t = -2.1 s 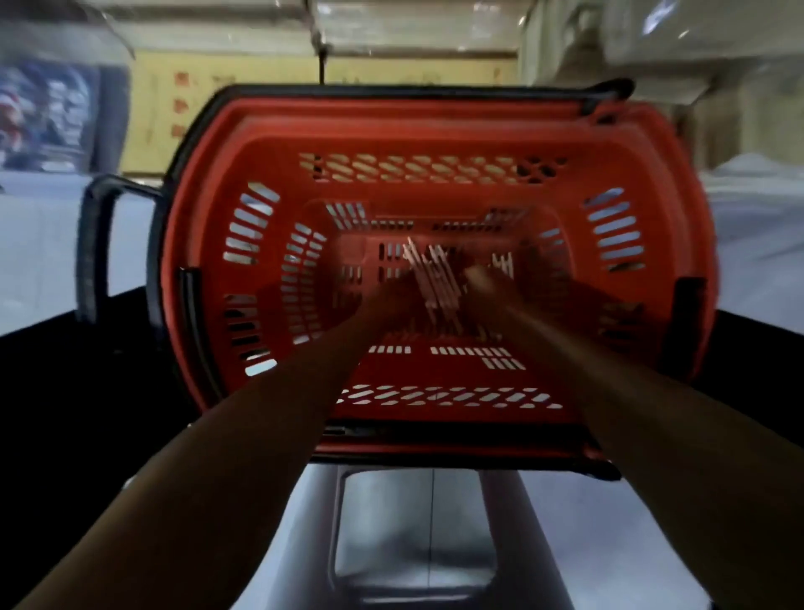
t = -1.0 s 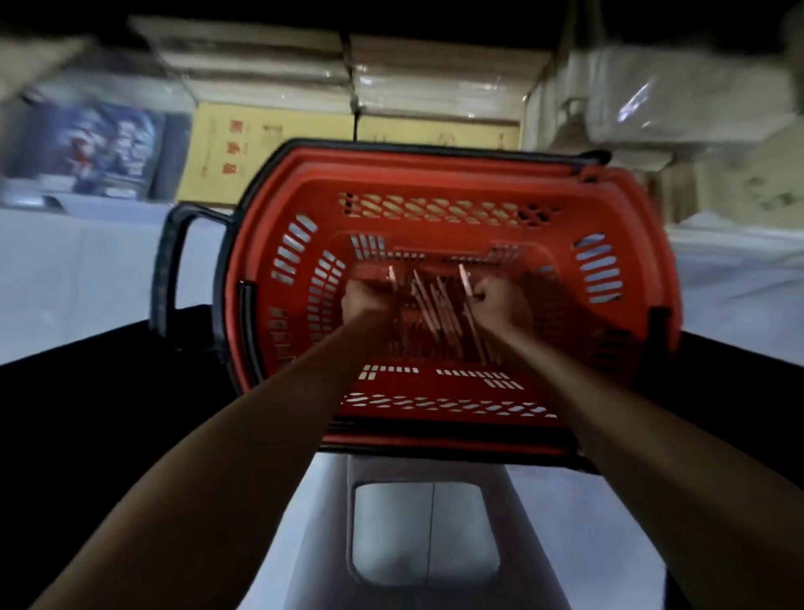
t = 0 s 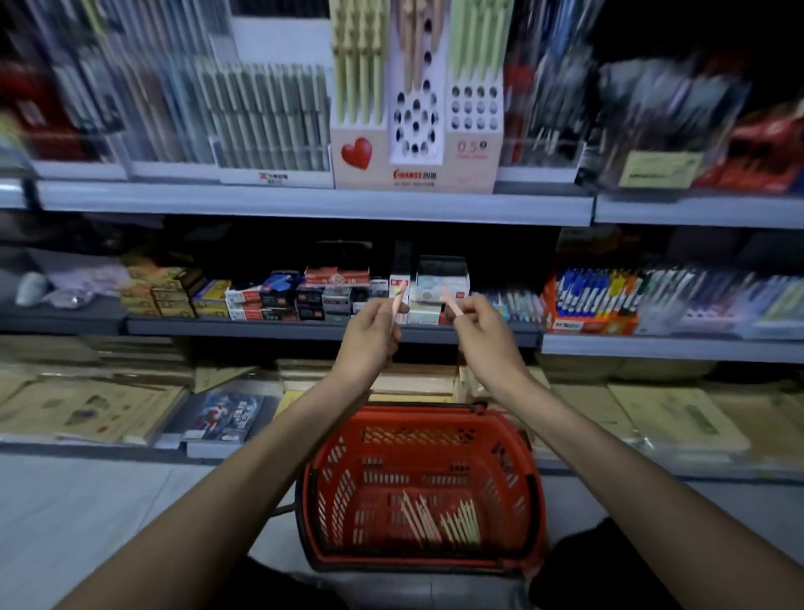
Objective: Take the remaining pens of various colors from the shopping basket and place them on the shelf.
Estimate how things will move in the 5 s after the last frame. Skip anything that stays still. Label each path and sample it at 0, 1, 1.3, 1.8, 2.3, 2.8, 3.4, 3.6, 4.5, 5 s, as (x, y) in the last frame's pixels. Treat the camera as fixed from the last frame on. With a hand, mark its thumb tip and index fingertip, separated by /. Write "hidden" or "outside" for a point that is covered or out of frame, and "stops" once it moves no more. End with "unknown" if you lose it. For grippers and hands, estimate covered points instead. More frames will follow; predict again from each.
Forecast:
pink pen: (394, 313) (440, 53) outside outside (433, 4) (430, 1) outside stops
pink pen: (456, 309) (494, 30) outside outside (452, 3) (452, 6) (425, 46) (417, 55) (405, 43) (401, 42)
left hand: (386, 306)/(406, 315) (438, 105)/(440, 110) (436, 27)/(442, 36) (424, 35)/(433, 64) (434, 53)/(449, 76) (425, 90)/(437, 90) (421, 104)/(434, 105) (423, 109)/(428, 109) (407, 120)/(394, 85) (407, 123)/(422, 112)
right hand: (457, 317)/(452, 321) (450, 69)/(450, 55) outside/(450, 5) (436, 16)/(441, 18) (437, 25)/(441, 41) (434, 31)/(436, 41) (426, 45)/(423, 58) (418, 53)/(411, 55) (408, 34)/(408, 38) (406, 48)/(403, 50)

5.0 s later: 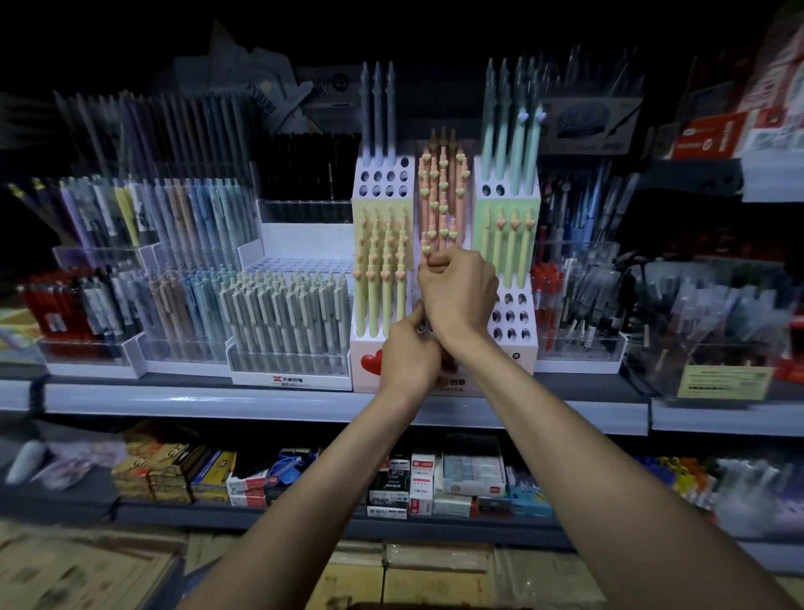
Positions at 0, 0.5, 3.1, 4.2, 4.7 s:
left hand: (432, 340)/(447, 324) (428, 360)/(429, 339) outside outside outside
right hand: (429, 265)/(426, 266) (469, 312)/(477, 269) outside outside outside

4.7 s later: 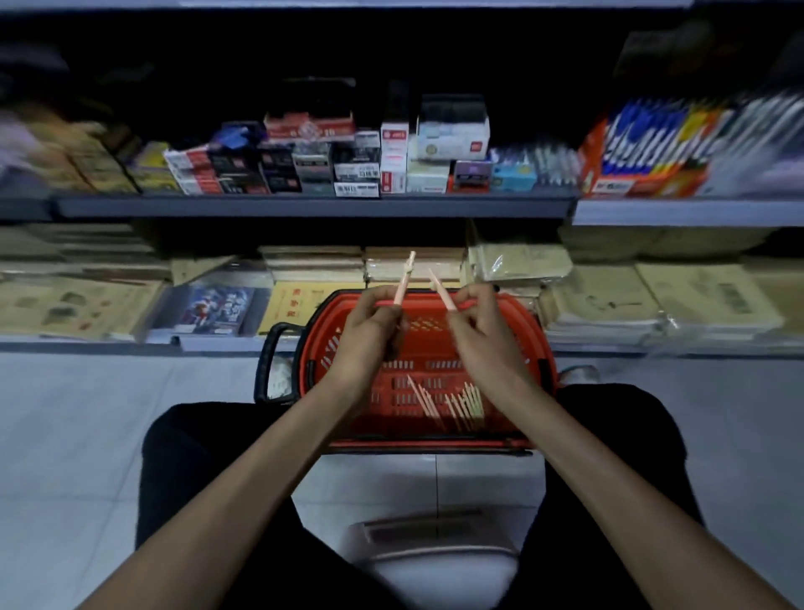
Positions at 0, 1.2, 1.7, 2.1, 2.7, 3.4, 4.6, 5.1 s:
pink pen: (401, 291) outside outside outside outside outside hidden hidden
pink pen: (447, 301) outside outside outside outside outside outside outside
left hand: (392, 312)/(403, 304) outside outside outside outside outside outside outside
right hand: (452, 308)/(452, 303) outside outside outside outside outside outside outside

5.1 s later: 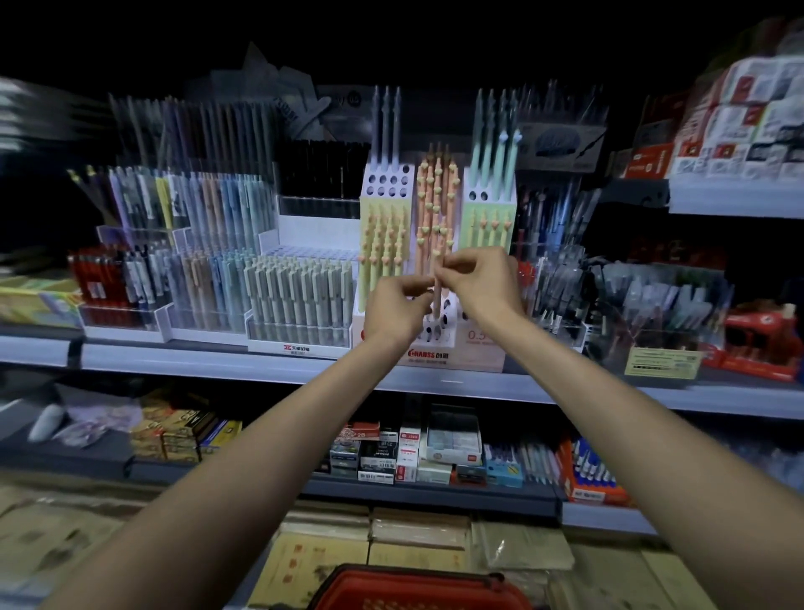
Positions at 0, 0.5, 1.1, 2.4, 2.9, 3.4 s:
pink pen: (437, 287) (434, 268) (431, 274) (434, 272) hidden hidden
left hand: (429, 296)/(436, 283) (426, 283)/(444, 279) (430, 314)/(443, 296) (418, 371)/(400, 322) (421, 490)/(391, 385) outside/(382, 540)
right hand: (439, 268)/(438, 268) (436, 250)/(436, 246) (438, 262)/(434, 275) (447, 335)/(484, 299) (463, 482)/(521, 371) outside/(490, 533)

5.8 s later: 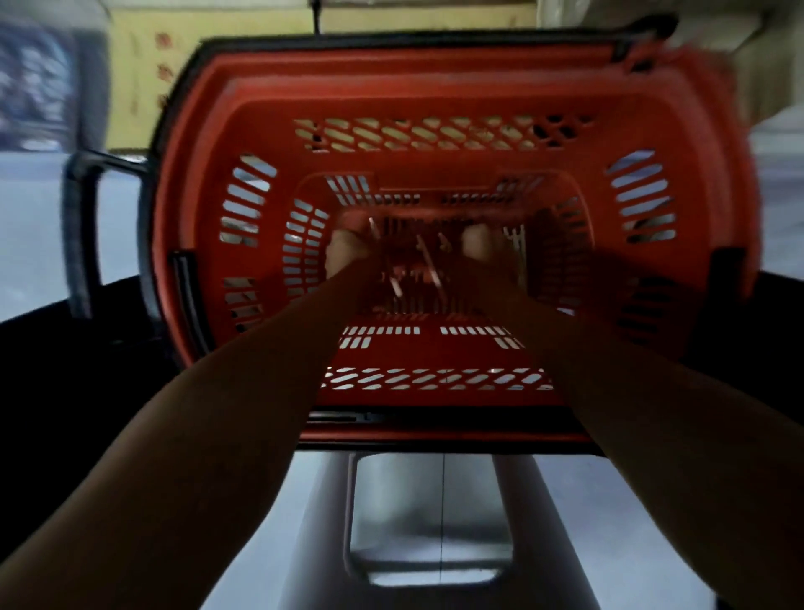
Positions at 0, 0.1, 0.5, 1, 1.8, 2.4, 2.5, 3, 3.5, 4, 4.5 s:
pink pen: hidden (380, 260) (316, 288) hidden hidden hidden hidden hidden hidden hidden hidden
pink pen: (450, 252) (455, 242) (522, 239) outside outside outside outside hidden hidden hidden hidden
right hand: (436, 234)/(462, 235) (431, 227)/(467, 248) (511, 212)/(543, 211) outside outside outside outside unknown

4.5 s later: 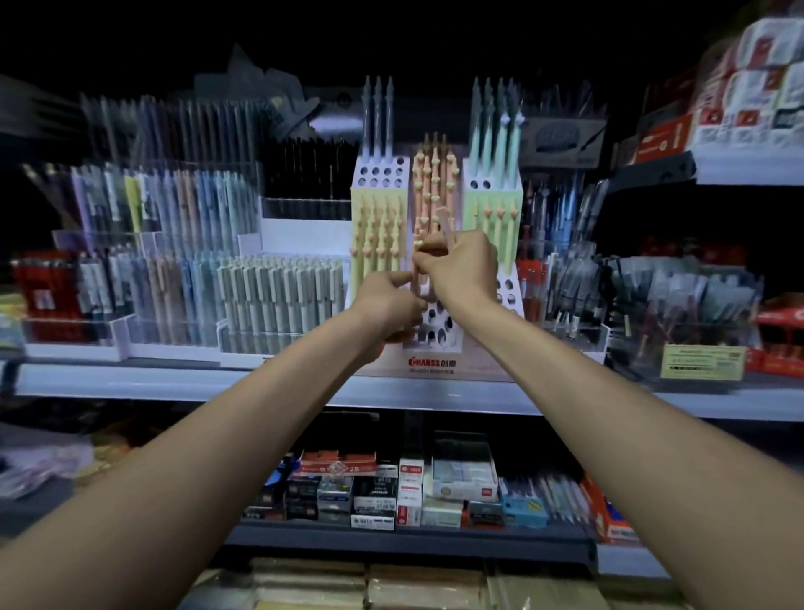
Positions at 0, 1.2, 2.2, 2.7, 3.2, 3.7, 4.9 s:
pink pen: (446, 233) (441, 247) (449, 344) (437, 306) (428, 273) (426, 279) (435, 268)
left hand: (418, 311)/(414, 277) (422, 346)/(428, 327) (446, 346)/(455, 344) (426, 322)/(447, 303) (412, 317)/(424, 264) (412, 323)/(429, 281) (409, 339)/(399, 306)
right hand: (420, 254)/(420, 255) (418, 271)/(426, 278) (453, 311)/(437, 318) (438, 287)/(440, 275) (428, 255)/(430, 245) (427, 261)/(425, 263) (461, 291)/(467, 275)

